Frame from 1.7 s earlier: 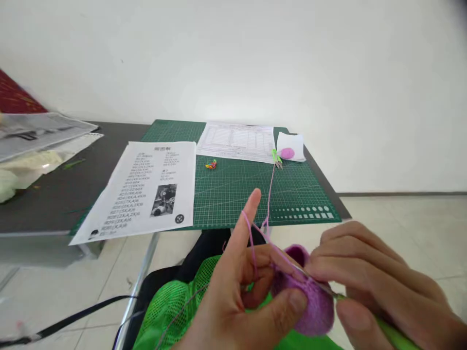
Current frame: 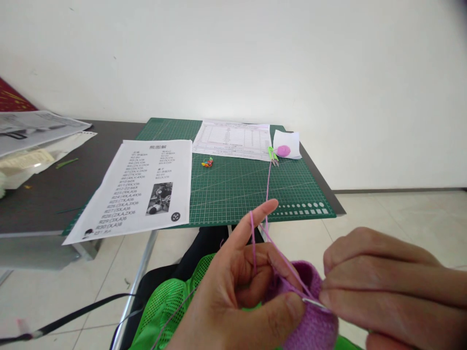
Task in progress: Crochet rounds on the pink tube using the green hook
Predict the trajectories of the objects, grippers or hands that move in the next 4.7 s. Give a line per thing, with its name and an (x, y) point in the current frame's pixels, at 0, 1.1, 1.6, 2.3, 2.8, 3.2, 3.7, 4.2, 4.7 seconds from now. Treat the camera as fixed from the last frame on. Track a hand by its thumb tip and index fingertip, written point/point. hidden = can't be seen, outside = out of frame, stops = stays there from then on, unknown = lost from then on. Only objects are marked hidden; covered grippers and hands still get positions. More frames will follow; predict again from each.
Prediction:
pink crocheted tube: (308, 309) (285, 268) (305, 303) (298, 301) (283, 280) (272, 254) (285, 293) (293, 305) (298, 298)
green crochet hook: (372, 332) (322, 300) (354, 330) (357, 304) (332, 299) (312, 291) (321, 308) (330, 308) (340, 309)
left hand: (314, 294)/(278, 203) (297, 272)/(257, 199) (316, 296)/(273, 207) (311, 292)/(278, 208) (285, 264)/(251, 203) (276, 249)/(236, 202) (287, 281)/(266, 211) (299, 302)/(279, 221) (307, 290)/(280, 217)
right hand: (363, 341)/(329, 317) (299, 303)/(295, 290) (339, 338)/(337, 326) (321, 284)/(322, 302) (288, 249)/(303, 292) (277, 250)/(281, 271) (321, 310)/(294, 293) unknown

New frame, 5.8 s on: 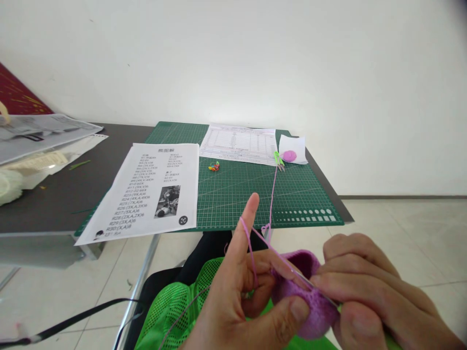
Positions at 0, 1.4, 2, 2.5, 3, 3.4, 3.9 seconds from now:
pink crocheted tube: (306, 295) (318, 308) (320, 320) (300, 300) (287, 276) (307, 312) (312, 319)
green crochet hook: (361, 323) (363, 326) (359, 331) (355, 335) (325, 309) (349, 335) (360, 347)
left hand: (313, 294)/(246, 201) (308, 287)/(262, 197) (309, 305)/(273, 205) (297, 288)/(259, 201) (292, 269)/(242, 203) (299, 286)/(262, 203) (302, 297)/(272, 206)
right hand: (348, 287)/(321, 308) outside/(309, 340) unknown

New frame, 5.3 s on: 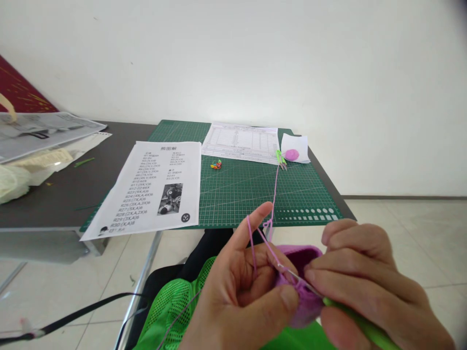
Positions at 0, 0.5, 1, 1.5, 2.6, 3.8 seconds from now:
pink crocheted tube: (301, 285) (329, 320) (333, 316) (308, 281) (315, 299) (301, 286)
green crochet hook: (347, 313) (372, 343) (383, 342) (362, 322) (376, 311) (360, 326)
left hand: (308, 285)/(271, 207) (325, 324)/(293, 224) (346, 306)/(308, 225) (323, 283)/(244, 198) (318, 287)/(273, 196) (304, 291)/(260, 204)
right hand: (324, 321)/(314, 292) (410, 328)/outside (359, 332)/(337, 321) (355, 341)/(318, 292) (355, 280)/(333, 297) (308, 292)/(329, 323)

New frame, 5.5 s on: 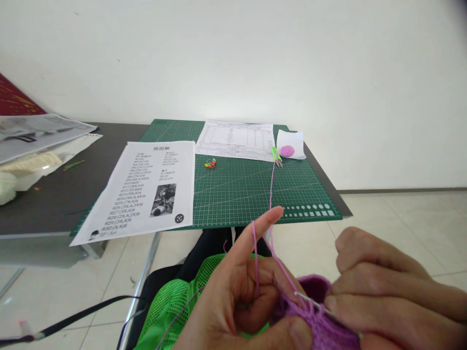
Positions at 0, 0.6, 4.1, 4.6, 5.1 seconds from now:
pink crocheted tube: (317, 316) (294, 288) (321, 280) (311, 277) (303, 274)
green crochet hook: (358, 332) (347, 306) (439, 306) hidden (385, 329)
left hand: (332, 318)/(284, 214) (295, 268)/(250, 204) (316, 254)/(263, 183) unknown
right hand: (353, 332)/(339, 327) (300, 253)/(307, 298) (343, 237)/(334, 272) (336, 250)/(342, 292) (320, 251)/(322, 288)

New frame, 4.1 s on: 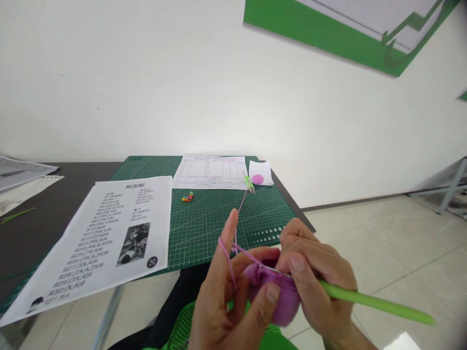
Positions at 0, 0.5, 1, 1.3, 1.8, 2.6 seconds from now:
pink crocheted tube: (276, 294) (272, 294) (269, 295) (268, 296) (268, 308) (277, 318)
green crochet hook: (343, 294) (351, 309) (316, 322) (316, 296) (317, 304) (319, 313)
right hand: (288, 254)/(289, 286) (282, 265)/(290, 300) (276, 269)/(279, 302) (288, 255)/(277, 285) (267, 274)/(270, 293) (287, 303)/(278, 314)

